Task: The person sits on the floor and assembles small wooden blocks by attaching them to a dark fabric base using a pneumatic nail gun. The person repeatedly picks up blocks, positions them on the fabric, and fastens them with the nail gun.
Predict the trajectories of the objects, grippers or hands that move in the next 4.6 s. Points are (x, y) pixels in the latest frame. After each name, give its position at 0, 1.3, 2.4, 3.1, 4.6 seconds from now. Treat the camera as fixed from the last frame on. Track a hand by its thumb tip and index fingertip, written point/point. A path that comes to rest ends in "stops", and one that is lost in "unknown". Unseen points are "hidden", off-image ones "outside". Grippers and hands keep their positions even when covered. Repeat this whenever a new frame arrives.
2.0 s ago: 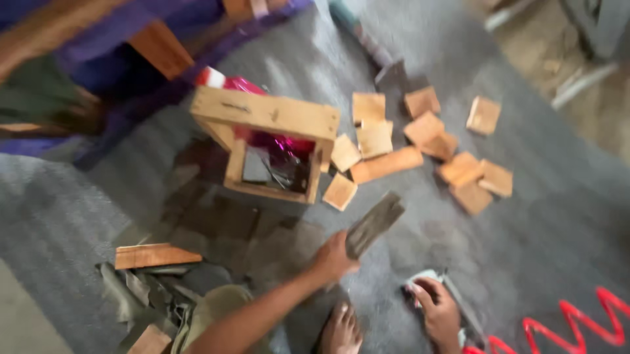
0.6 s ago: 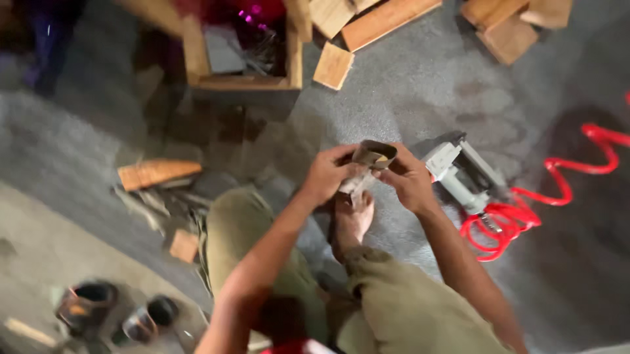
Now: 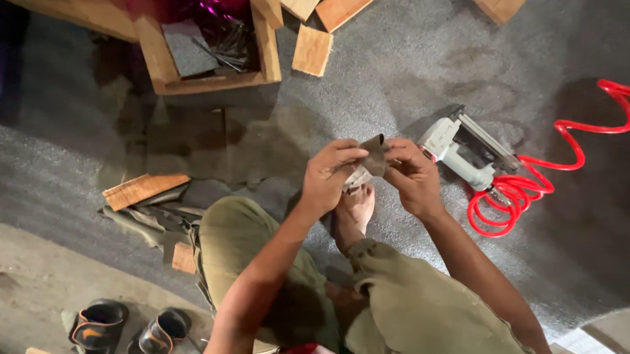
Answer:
pneumatic nail gun with red hose: (463, 152) (463, 152) (463, 152) (463, 152) (403, 105)
fabric-wrapped wooden block: (366, 162) (362, 167) (362, 171) (343, 159) (362, 133)
left hand: (353, 165)/(361, 154) (357, 175)/(364, 152) (361, 165)/(358, 157) (331, 143)/(329, 133) (356, 89)/(347, 111)
right hand: (384, 172)/(385, 160) (380, 174)/(375, 151) (377, 175)/(373, 172) (360, 156)/(363, 129) (395, 122)/(395, 118)

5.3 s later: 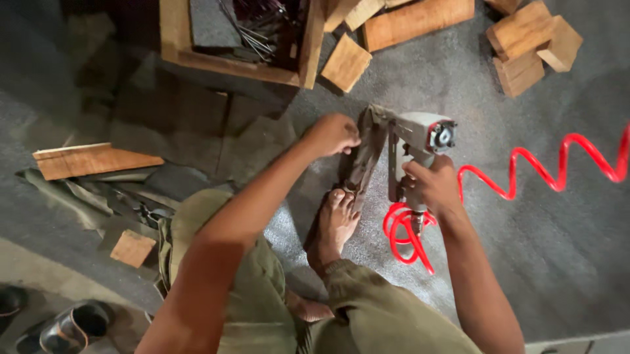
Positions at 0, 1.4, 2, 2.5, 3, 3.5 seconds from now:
pneumatic nail gun with red hose: (418, 149) (411, 144) (387, 141) (453, 186) (451, 172) (451, 172)
fabric-wrapped wooden block: (364, 157) (366, 156) (345, 160) (347, 142) (326, 161) (357, 150)
left hand: (359, 137)/(357, 138) (360, 142)/(356, 137) (341, 138)/(347, 131) (345, 152)/(370, 141) (330, 153)/(322, 159) (353, 159)/(357, 144)
right hand: (405, 163)/(407, 161) (406, 169)/(403, 161) (394, 169)/(405, 150) (427, 194)/(446, 181) (351, 183)/(353, 164) (355, 157)/(357, 139)

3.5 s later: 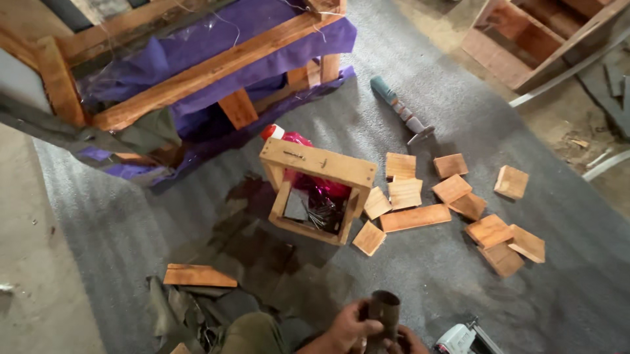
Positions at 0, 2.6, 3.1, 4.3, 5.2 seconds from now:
fabric-wrapped wooden block: (382, 320) (371, 256) (385, 322) outside outside
left hand: (376, 320)/(380, 309) (355, 280)/(364, 265) (377, 300)/(377, 295) outside outside
right hand: (382, 329)/(384, 314) (359, 267)/(361, 263) (395, 298)/(397, 294) outside outside/(410, 352)

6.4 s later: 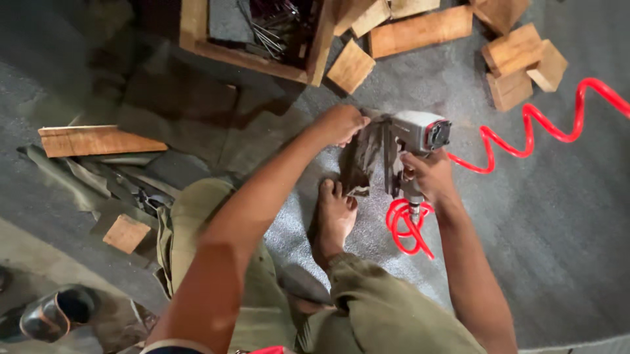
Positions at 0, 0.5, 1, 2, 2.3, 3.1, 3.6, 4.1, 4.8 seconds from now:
pneumatic nail gun with red hose: (415, 148) (411, 148) (407, 150) (429, 190) (425, 194) (426, 198) (425, 195) (426, 196) (426, 190)
fabric-wrapped wooden block: (362, 157) (365, 154) (363, 155) (324, 176) (191, 130) (121, 116) (68, 105) stops
small square wooden block: (350, 67) (350, 67) (350, 67) (350, 67) (350, 67) (350, 67) (350, 67) (350, 67) (354, 133)
left hand: (371, 118)/(352, 135) (364, 128)/(353, 141) (351, 151)/(352, 149) (303, 167)/(340, 187) (198, 174)/(185, 145) outside outside/(592, 352) (353, 156)/(347, 137) (349, 146)/(345, 110)
right hand: (405, 157)/(410, 147) (403, 163)/(400, 155) (401, 164)/(402, 164) (410, 198)/(433, 178) (406, 203)/(429, 183) (409, 208)/(431, 187) (405, 205)/(427, 184) (405, 205)/(425, 185) (408, 204)/(430, 183)

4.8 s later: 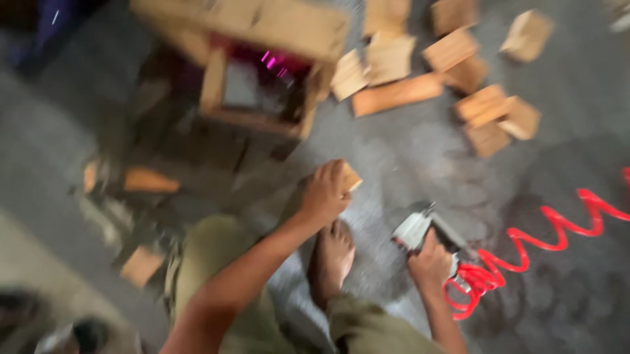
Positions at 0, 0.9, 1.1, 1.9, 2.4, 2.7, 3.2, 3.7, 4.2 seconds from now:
pneumatic nail gun with red hose: (426, 234) (430, 236) (428, 238) (438, 248) stops
small square wooden block: (346, 179) (351, 107) (345, 112) stops
long rectangular wooden block: (398, 93) (398, 93) (398, 93) (399, 113) (428, 222) (528, 201) (396, 184) (398, 205) (373, 181)
dark olive fabric piece: (271, 192) (271, 192) (271, 192) (282, 199) (405, 206) (501, 173) (391, 151) (370, 172) (375, 172)
left hand: (347, 192)/(341, 159) (362, 149)/(342, 114) (325, 179)/(325, 156) (301, 195)/(304, 187) (400, 210)/(397, 197) (494, 168)/(511, 148) (350, 188)/(351, 181) (328, 217)/(331, 209) (336, 184)/(329, 171)
right hand: (413, 250)/(433, 228) (419, 249)/(438, 227) (417, 255)/(434, 231) (388, 130)/(405, 108) (428, 231)/(404, 209) (551, 191)/(533, 181) (396, 175)/(397, 180) (391, 198)/(419, 190) (353, 179)/(397, 165)

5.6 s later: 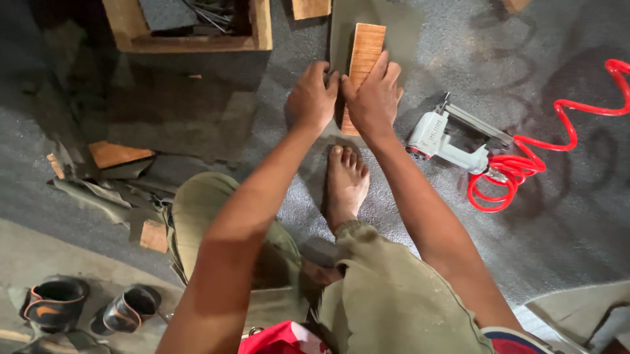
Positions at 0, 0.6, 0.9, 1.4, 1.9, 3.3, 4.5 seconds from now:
pneumatic nail gun with red hose: (453, 141) (448, 131) (449, 132) (440, 99) (412, 34) (389, 125) (393, 127)
long rectangular wooden block: (362, 79) (365, 79) (371, 79) stops
dark olive fabric piece: (374, 59) (380, 72) (384, 72) (385, 71) (385, 75) (384, 75) (391, 78)
left hand: (336, 72)/(327, 66) (358, 84)/(353, 80) (367, 105)/(365, 79) (382, 130)/(359, 93) (394, 152)/(370, 115) (379, 181)/(356, 145) (357, 150)/(360, 152)
right hand: (341, 74)/(391, 42) (433, 142)/(459, 117) (453, 159)/(456, 134) (462, 120)/(450, 91) (432, 67)/(442, 50) (417, 135)/(410, 123) (422, 141)/(413, 128)

